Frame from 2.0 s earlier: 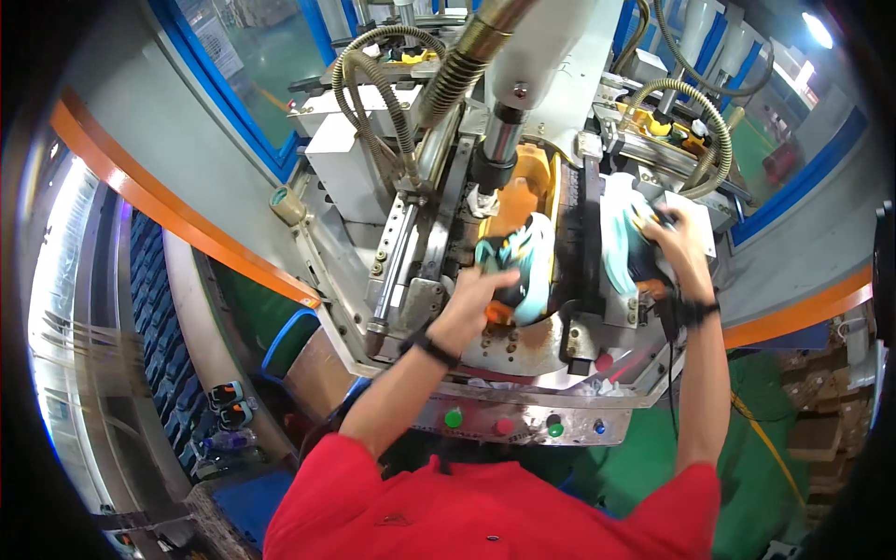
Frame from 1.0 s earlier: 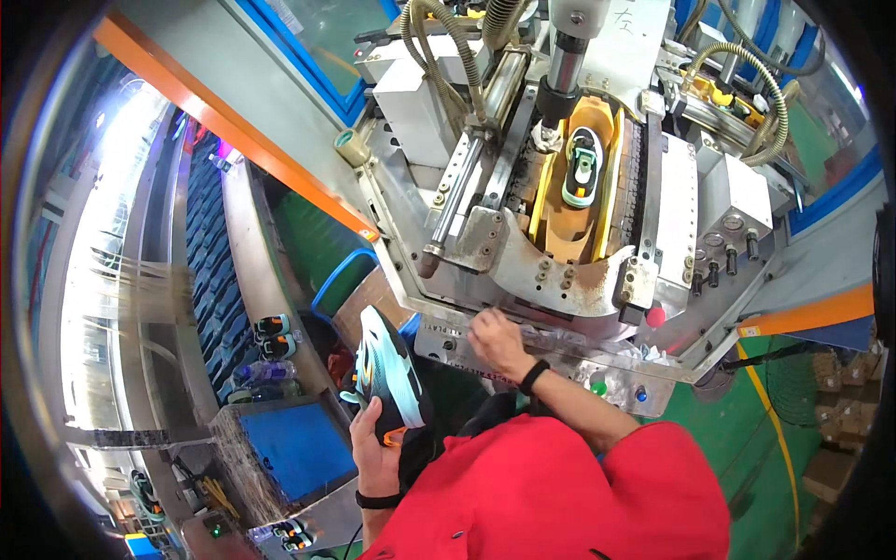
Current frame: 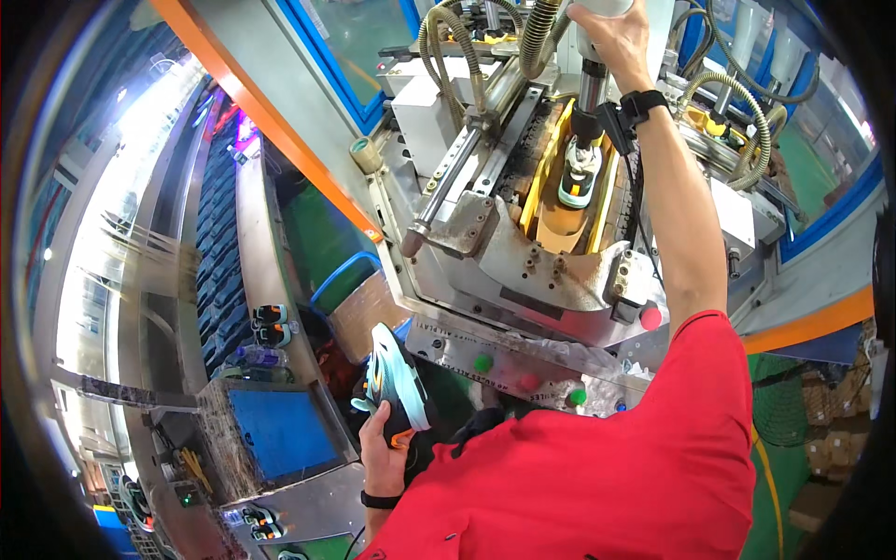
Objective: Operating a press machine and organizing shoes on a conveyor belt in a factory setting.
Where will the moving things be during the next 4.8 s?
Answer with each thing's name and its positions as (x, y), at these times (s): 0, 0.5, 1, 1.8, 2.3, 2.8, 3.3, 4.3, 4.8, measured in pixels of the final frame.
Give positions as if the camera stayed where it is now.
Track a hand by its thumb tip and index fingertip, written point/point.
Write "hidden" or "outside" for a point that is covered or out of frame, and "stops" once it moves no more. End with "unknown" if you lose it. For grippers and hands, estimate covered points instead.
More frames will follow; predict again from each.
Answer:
black and mint sneaker: (395, 384) (384, 449) (379, 551) outside outside outside stops
black and mint sneaker: hidden hidden (142, 500) (138, 471) (120, 476) (147, 508) (428, 345) (689, 224) (585, 200)
black and mint sneaker: hidden hidden hidden hidden hidden hidden (562, 261) (576, 203) (328, 306)
left hand: (384, 403)/(391, 394) (387, 461)/(390, 453) (376, 540)/(381, 539) outside outside (251, 522)/(218, 479) (415, 378)/(409, 328) (572, 221)/(575, 218) (342, 367)/(343, 347)

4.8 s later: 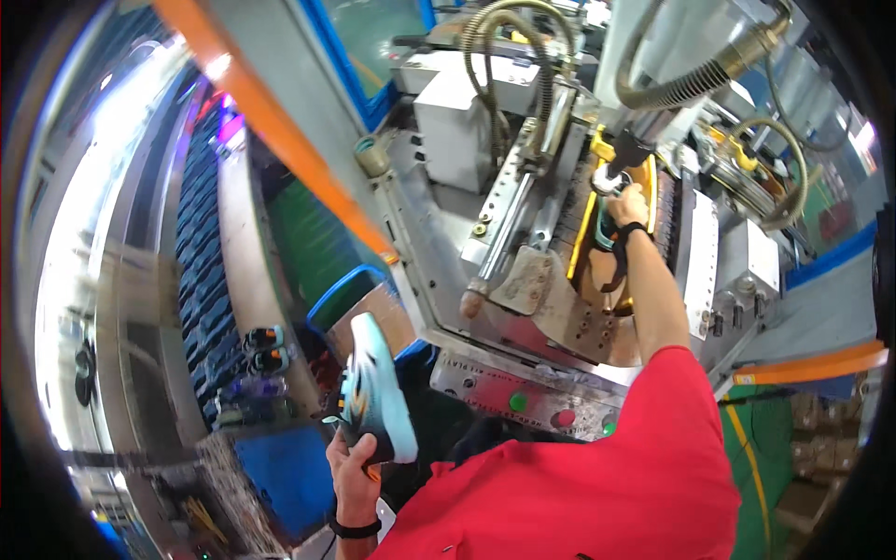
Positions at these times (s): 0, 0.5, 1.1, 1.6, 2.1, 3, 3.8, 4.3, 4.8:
black and mint sneaker: (374, 392) (387, 525) outside outside outside outside hidden hidden hidden
black and mint sneaker: hidden hidden hidden hidden (80, 345) (151, 511) (623, 384) (756, 404) (720, 248)
black and mint sneaker: hidden hidden hidden hidden hidden hidden (710, 308) (641, 209) (654, 293)
left hand: (377, 436)/(370, 407) (414, 491)/(417, 479) outside outside outside outside/(310, 553) (611, 414)/(591, 360) (650, 233)/(618, 204) (623, 302)/(619, 291)
right hand: (622, 196)/(641, 193) (501, 366)/(497, 363) (355, 368)/(348, 360) (109, 439)/(101, 433) (83, 323)/(78, 309) (136, 498)/(110, 504) (627, 420)/(644, 372) (757, 430)/(772, 412) (728, 240)/(736, 236)

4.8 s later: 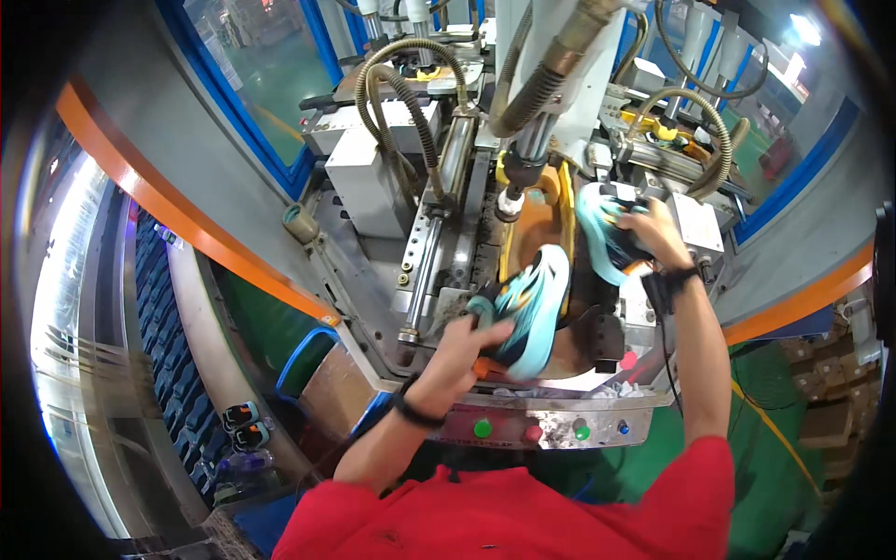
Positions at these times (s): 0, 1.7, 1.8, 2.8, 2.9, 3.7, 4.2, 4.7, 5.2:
black and mint sneaker: (616, 232) (554, 220) hidden hidden hidden hidden hidden hidden hidden
black and mint sneaker: (525, 314) (404, 547) outside outside outside hidden hidden hidden hidden
black and mint sneaker: hidden hidden hidden (116, 518) hidden hidden (336, 556) (658, 386) (710, 394)
black and mint sneaker: hidden hidden hidden hidden hidden hidden (564, 257) (564, 257) (541, 218)
left hand: (505, 326)/(505, 314) (410, 535)/(410, 529) (408, 558)/(409, 555) outside outside outside outside/(317, 540) (557, 310)/(526, 291) (549, 241)/(530, 231)
right hand: (621, 222)/(633, 213) (464, 384)/(459, 378) (435, 377)/(431, 372) unknown

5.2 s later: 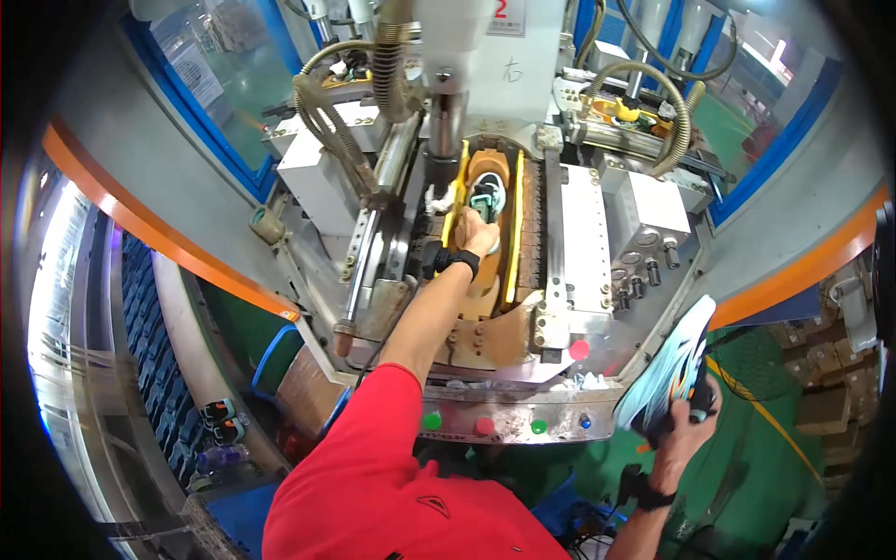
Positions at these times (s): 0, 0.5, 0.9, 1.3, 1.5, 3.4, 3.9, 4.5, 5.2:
black and mint sneaker: (672, 375) (501, 218) (484, 218) (489, 215) (489, 215) hidden hidden hidden hidden
black and mint sneaker: (484, 203) (387, 361) (288, 424) (322, 437) (332, 453) outside outside hidden hidden
black and mint sneaker: hidden hidden hidden hidden hidden hidden hidden outside (606, 358)
left hand: (495, 226)/(477, 218) (379, 399)/(385, 375) (295, 460)/(296, 447) (320, 466)/(324, 457) (330, 484)/(333, 475) outside outside outside (526, 286)/(491, 278)
right hand: (683, 394)/(706, 374) (506, 199)/(528, 186) (481, 211)/(500, 192) (409, 399)/(408, 389) (415, 399)/(412, 389) unknown

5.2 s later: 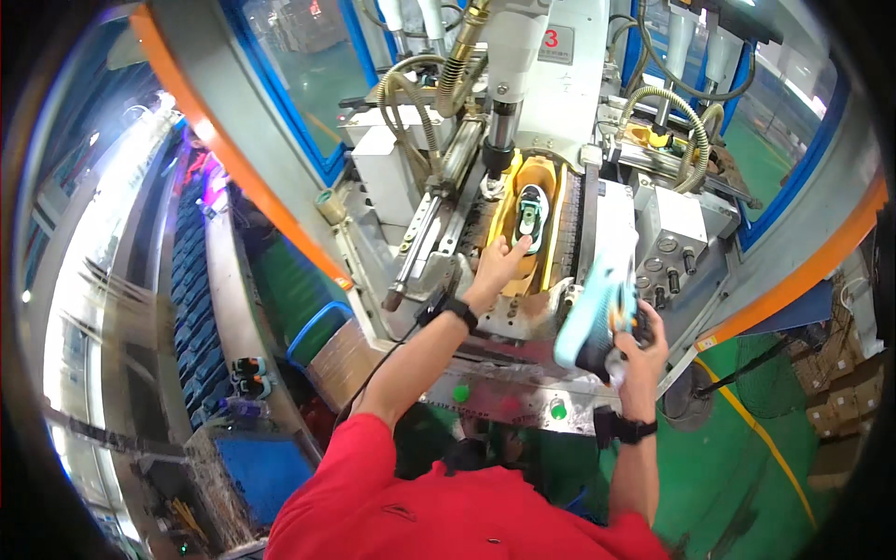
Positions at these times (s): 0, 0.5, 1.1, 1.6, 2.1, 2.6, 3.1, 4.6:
black and mint sneaker: (531, 217) (532, 228) (308, 368) (335, 397) (348, 406) (374, 425) (376, 492) outside
black and mint sneaker: (605, 311) (653, 246) (528, 228) (526, 212) (526, 212) (526, 212) hidden hidden
left hand: (531, 248)/(502, 247) (531, 230)/(528, 230) (306, 402)/(307, 390) (325, 421)/(328, 416) (336, 432)/(340, 428) (363, 449)/(364, 439) (391, 506)/(388, 501) outside
right hand: (621, 335)/(637, 304) (666, 256)/(680, 235) (528, 203)/(541, 196) (434, 370)/(436, 356) (439, 385)/(440, 373) (442, 387)/(437, 375) (466, 375)/(458, 360) unknown

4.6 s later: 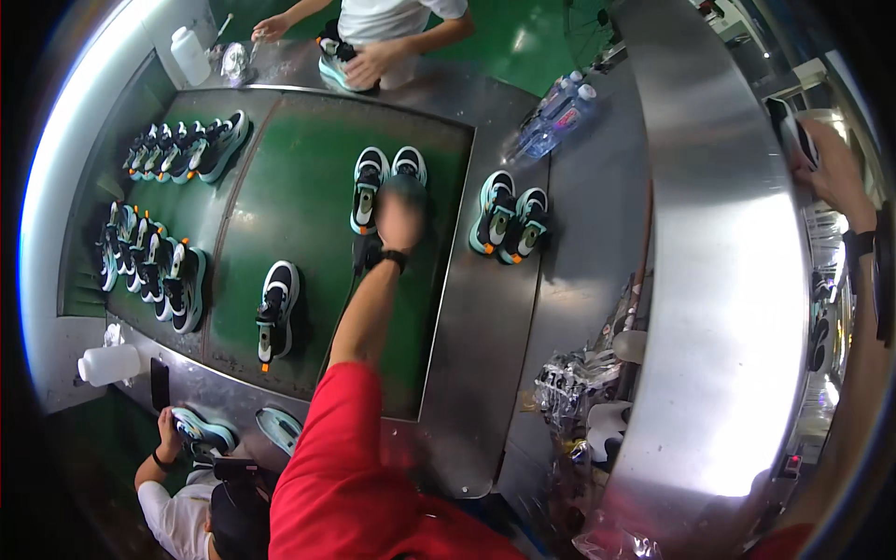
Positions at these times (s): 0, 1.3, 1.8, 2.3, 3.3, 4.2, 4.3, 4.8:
black and mint sneaker: (407, 176) hidden hidden hidden hidden hidden hidden (412, 204)
black and mint sneaker: (792, 137) outside outside outside outside stops
left hand: (415, 209)/(388, 187) outside outside outside outside outside outside outside
right hand: (811, 178)/(802, 120) outside outside outside outside unknown

